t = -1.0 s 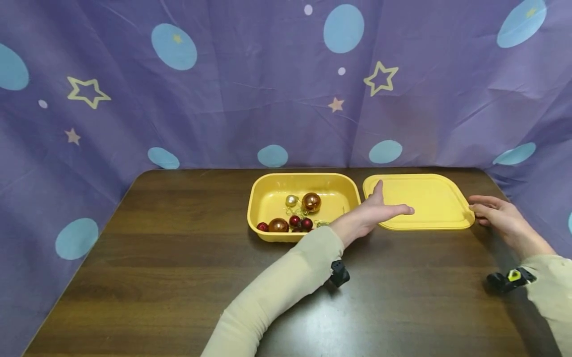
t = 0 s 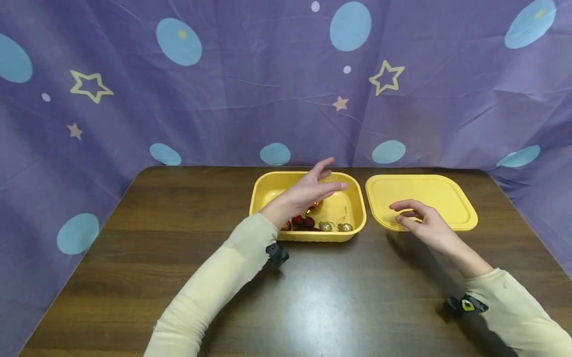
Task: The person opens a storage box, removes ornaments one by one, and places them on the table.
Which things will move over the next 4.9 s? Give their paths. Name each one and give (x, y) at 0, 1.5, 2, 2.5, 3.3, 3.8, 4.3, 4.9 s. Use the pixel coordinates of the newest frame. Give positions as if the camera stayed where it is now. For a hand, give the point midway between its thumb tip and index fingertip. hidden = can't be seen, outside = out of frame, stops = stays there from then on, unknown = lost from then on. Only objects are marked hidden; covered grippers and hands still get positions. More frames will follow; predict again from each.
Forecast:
large copper ball ornament: (314, 202) (314, 202) (314, 202) (314, 202) (315, 191) (326, 191) (348, 190) (375, 191)
left hand: (333, 171) (257, 201) (258, 200) (261, 193) stops
right hand: (388, 212) (331, 202) (323, 201) (319, 190) (306, 190) (317, 187) (340, 188) (366, 190)

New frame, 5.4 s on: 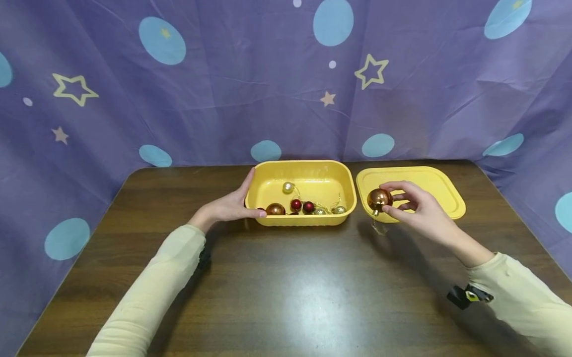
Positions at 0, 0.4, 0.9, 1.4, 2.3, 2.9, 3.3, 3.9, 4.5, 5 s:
large copper ball ornament: (380, 200) (374, 212) (362, 221) (359, 216) (364, 218) stops
right hand: (375, 198) (370, 210) (359, 220) (355, 216) (363, 200) (334, 192) (318, 194) (303, 198) (298, 207) (298, 204)

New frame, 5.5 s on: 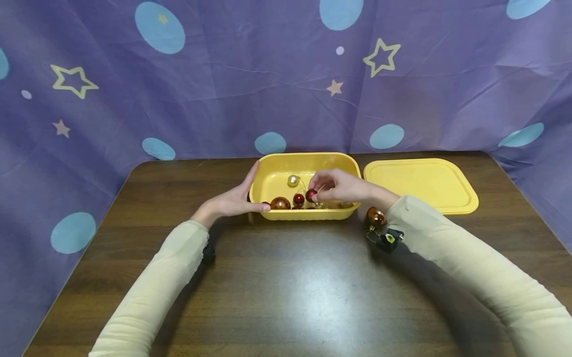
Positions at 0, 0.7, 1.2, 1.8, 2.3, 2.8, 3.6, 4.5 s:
small red ball ornament: (312, 195) (338, 191) (361, 192) (383, 198) (392, 208) (385, 212) (381, 214) (388, 214)
right hand: (306, 196) (334, 192) (356, 192) (378, 198) (386, 208) (381, 213) stops

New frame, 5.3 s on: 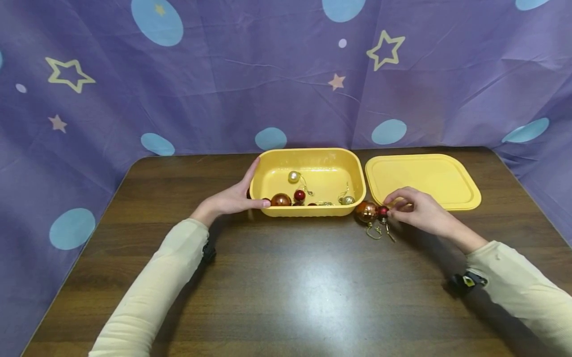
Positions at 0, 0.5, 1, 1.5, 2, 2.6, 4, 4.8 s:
small red ball ornament: (299, 195) (299, 195) (299, 195) (299, 195) (299, 195) (299, 195) (327, 178) (364, 177)
right hand: (380, 210) (387, 198) (361, 185) (326, 190) (301, 194) (292, 196) (319, 176) (355, 176)

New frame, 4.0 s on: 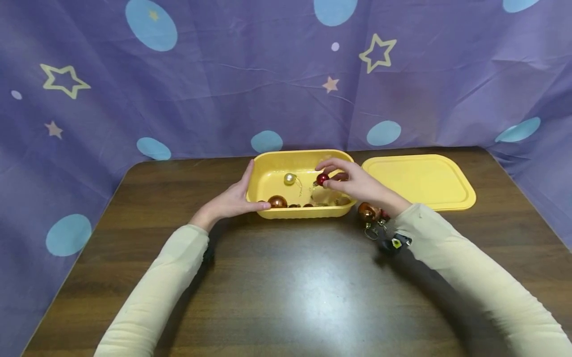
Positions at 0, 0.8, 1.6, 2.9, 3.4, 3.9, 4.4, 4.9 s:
small red ball ornament: (323, 179) (358, 178) (390, 189) (400, 212) (397, 214) (392, 214) (390, 213) (395, 215)
right hand: (314, 178) (350, 178) (382, 189) (393, 212) (391, 214) (389, 213) (385, 213) (383, 199)

